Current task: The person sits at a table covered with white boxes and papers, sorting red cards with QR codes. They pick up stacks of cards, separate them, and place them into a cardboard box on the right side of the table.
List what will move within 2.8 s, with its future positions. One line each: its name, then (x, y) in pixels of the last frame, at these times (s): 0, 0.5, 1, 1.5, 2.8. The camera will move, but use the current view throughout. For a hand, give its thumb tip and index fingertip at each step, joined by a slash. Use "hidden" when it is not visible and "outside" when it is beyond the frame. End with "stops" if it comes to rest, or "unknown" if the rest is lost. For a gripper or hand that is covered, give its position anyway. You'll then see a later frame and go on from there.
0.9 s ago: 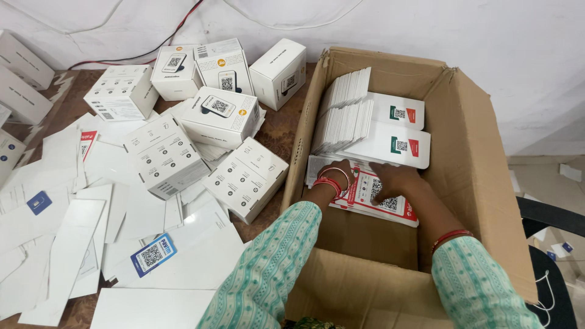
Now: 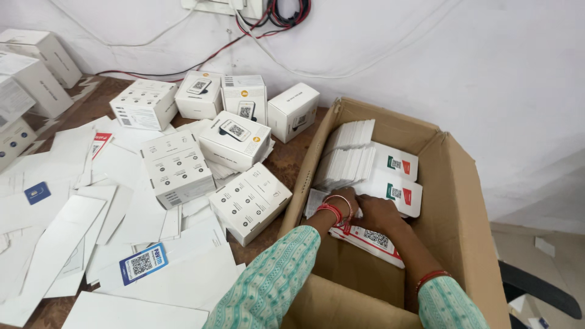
stack of red QR code cards: (369, 239) (367, 223) (367, 223) hidden hidden
bunch of long white cards: (62, 247) (62, 247) (62, 247) (82, 232) (11, 236)
left hand: (355, 205)/(350, 197) (300, 136)/(306, 129) (185, 163)/(182, 153) (104, 196)/(105, 190) (38, 195)/(40, 186)
right hand: (351, 224)/(357, 200) (313, 176)/(318, 161) (170, 188)/(175, 173) (106, 222)/(112, 205) (45, 219)/(50, 196)

